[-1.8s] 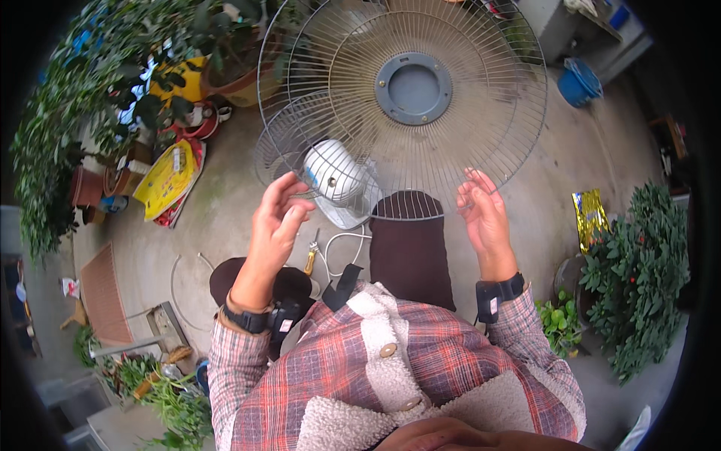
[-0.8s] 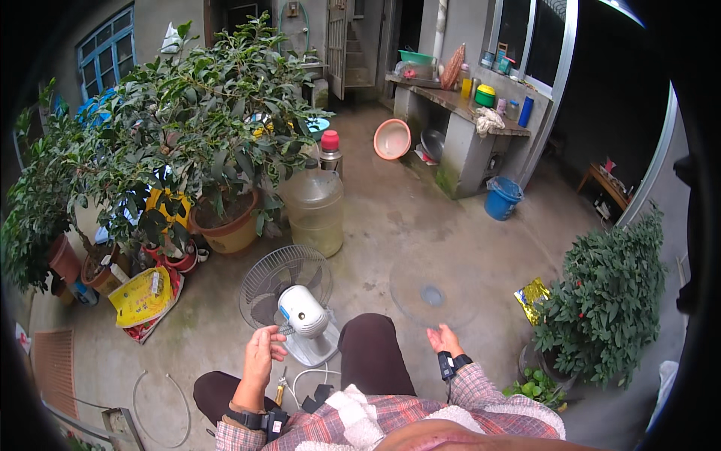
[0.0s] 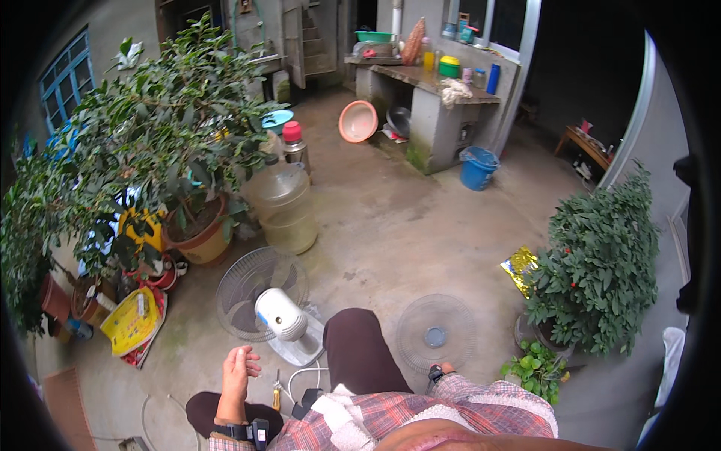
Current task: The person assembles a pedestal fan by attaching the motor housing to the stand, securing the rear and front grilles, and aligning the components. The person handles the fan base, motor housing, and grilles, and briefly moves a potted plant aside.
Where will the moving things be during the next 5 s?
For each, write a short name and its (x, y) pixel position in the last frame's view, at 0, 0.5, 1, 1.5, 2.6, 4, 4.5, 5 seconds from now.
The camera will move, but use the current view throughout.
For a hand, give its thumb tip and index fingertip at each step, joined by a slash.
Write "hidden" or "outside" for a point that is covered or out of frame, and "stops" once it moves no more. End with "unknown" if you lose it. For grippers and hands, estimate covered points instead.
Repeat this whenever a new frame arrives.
white pedestal fan with rear grille: (276, 310) (276, 310) (276, 310) (275, 311) (281, 312) (284, 316) (289, 314) (293, 313)
left hand: (241, 348)/(250, 348) (223, 317)/(230, 314) (221, 317)/(210, 309) (236, 307)/(219, 294) (233, 314)/(219, 304) (268, 335)/(264, 326) (239, 314)/(224, 299) (238, 314)/(225, 297)
right hand: (429, 368)/(432, 371) (429, 277)/(429, 278) (294, 237)/(289, 241) (281, 264)/(281, 261) (291, 301)/(289, 291) (287, 306)/(285, 289) (285, 305)/(294, 296) (286, 305)/(297, 295)

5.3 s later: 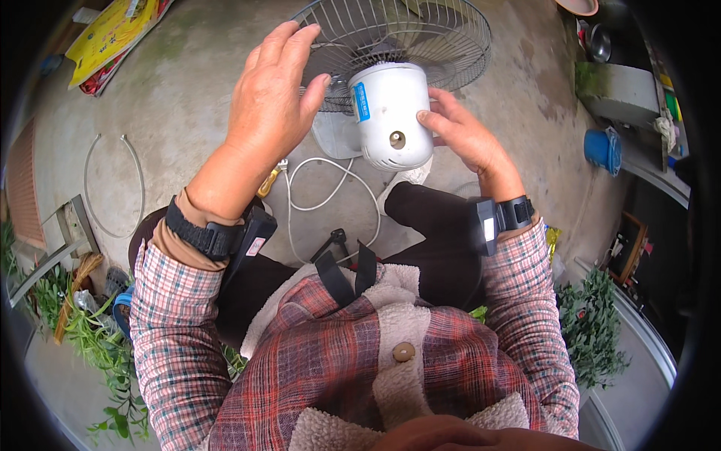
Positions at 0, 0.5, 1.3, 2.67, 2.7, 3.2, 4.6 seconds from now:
white pedestal fan with rear grille: (389, 104) (390, 107) (389, 106) (369, 72) (368, 71) (357, 56) (343, 55)
left hand: (319, 75)/(317, 27) (318, 81)/(318, 30) (318, 79)/(310, 24) (369, 86)/(345, 41) (368, 83)/(344, 38) (347, 39)/(325, 16) (336, 43)/(312, 2)
right hand: (421, 113)/(422, 93) (420, 117)/(428, 95) (414, 129)/(429, 93) (396, 45)/(412, 38) (395, 42)/(410, 35) (388, 37)/(397, 14) (387, 37)/(371, 32)

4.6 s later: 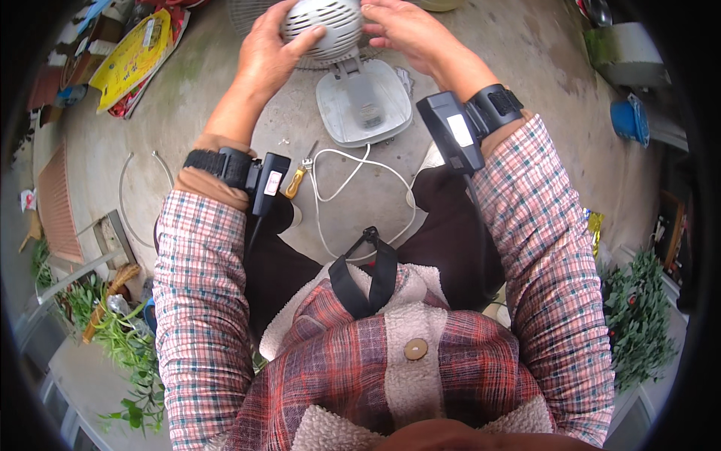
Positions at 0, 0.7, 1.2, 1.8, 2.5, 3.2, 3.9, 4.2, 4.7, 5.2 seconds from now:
white pedestal fan with rear grille: (331, 38) (299, 32) (300, 33) (304, 37) (303, 39) (304, 36) (303, 35) (323, 35) (350, 64) (377, 38)
left hand: (320, 28)/(294, 0) (262, 56)/(246, 33) (262, 63)/(246, 38) (265, 72)/(251, 39) (264, 73)/(249, 40) (257, 73)/(242, 41) (262, 72)/(246, 42) (303, 65)/(283, 37) (334, 59)/(329, 18) (296, 71)/(292, 56)
right hand: (364, 13)/(353, 15) (347, 15)/(347, 22) (353, 18)/(347, 23) (356, 20)/(351, 22) (352, 15)/(349, 20) (364, 14)/(355, 14) (356, 15)/(351, 16) (333, 26)/(346, 20) (344, 36)/(346, 40) (402, 28)/(411, 20)

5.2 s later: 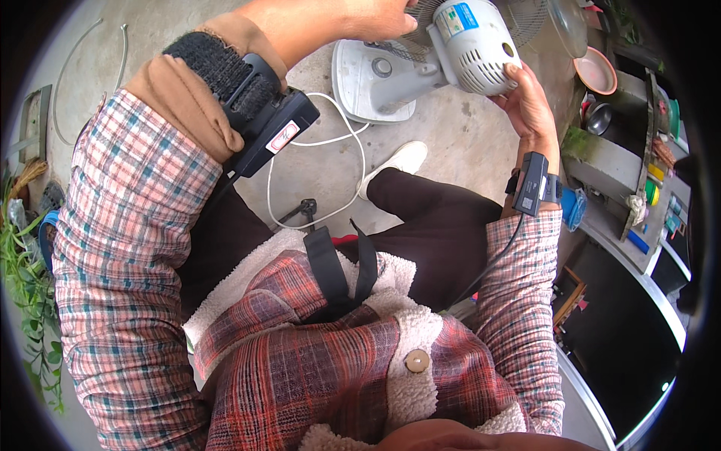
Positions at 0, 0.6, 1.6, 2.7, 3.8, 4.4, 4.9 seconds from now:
white pedestal fan with rear grille: (465, 45) (464, 45) (480, 55) (488, 60) (487, 63) (499, 85) (485, 78)
left hand: (405, 20)/(403, 2) (393, 59)/(392, 42) (441, 83)/(428, 74) (449, 86)/(438, 77) (417, 90)/(409, 83) (396, 95)/(384, 98) (365, 92)/(358, 90)
right hand: (506, 63)/(498, 54) (509, 66)/(500, 54) (523, 67)/(521, 61) (536, 77)/(524, 73) (530, 76)/(521, 71) (543, 112)/(530, 103) (517, 96)/(518, 90)

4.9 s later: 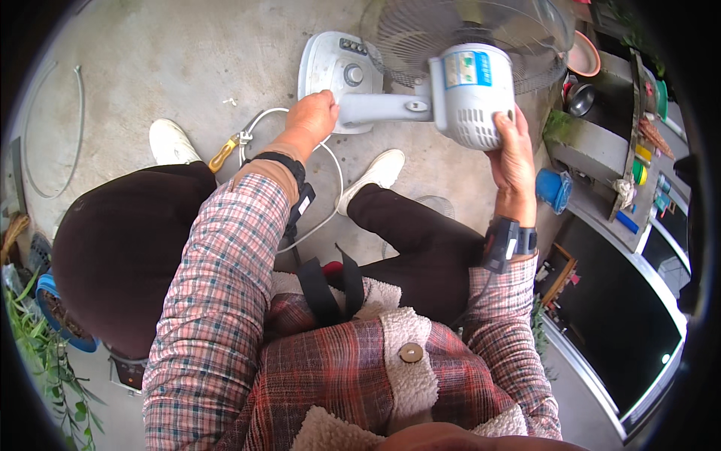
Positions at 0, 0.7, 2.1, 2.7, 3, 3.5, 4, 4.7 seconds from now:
white pedestal fan with rear grille: (464, 88) (432, 76) stops
left hand: (336, 109)/(329, 106) (355, 111)/(306, 101) (310, 88)/(316, 64) (308, 95)/(311, 71) (310, 98)/(309, 77) (302, 108)/(309, 80) (303, 111)/(310, 85) (292, 96)/(300, 71)
right hand: (499, 112)/(500, 98) (425, 99)/(472, 81) (505, 99)/(509, 84) (520, 101)/(521, 93) (538, 102)/(523, 89) (547, 104)/(550, 92) (571, 112)/(563, 98) (608, 234)/(609, 227)

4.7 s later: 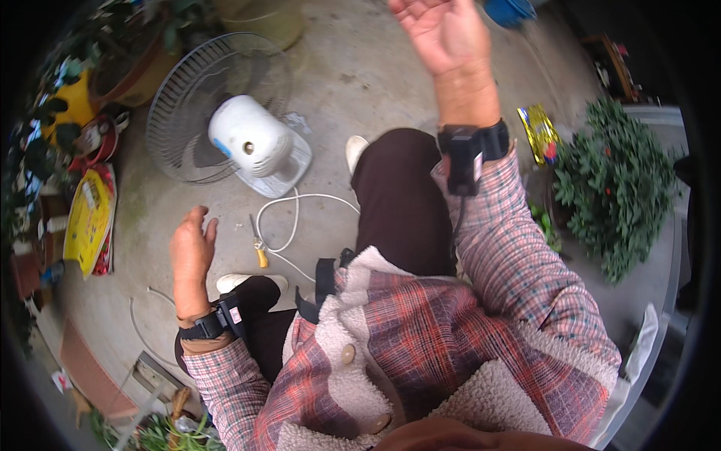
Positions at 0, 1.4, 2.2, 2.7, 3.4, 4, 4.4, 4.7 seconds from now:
round wire front fan grille with blue-grey hub: hidden (426, 21) (117, 137) (122, 123) (127, 124) (128, 122) stops
left hand: (213, 223)/(204, 213) (218, 196)/(216, 181) (111, 296)/(112, 239) (116, 289)/(113, 230) (120, 283)/(118, 225) (119, 279)/(120, 221) (120, 276)/(121, 220) (123, 273)/(122, 220)
right hand: outside (478, 106)/(471, 102) (283, 74)/(269, 68) (305, 65)/(281, 58) (315, 67)/(279, 61) (314, 62)/(282, 59) stops

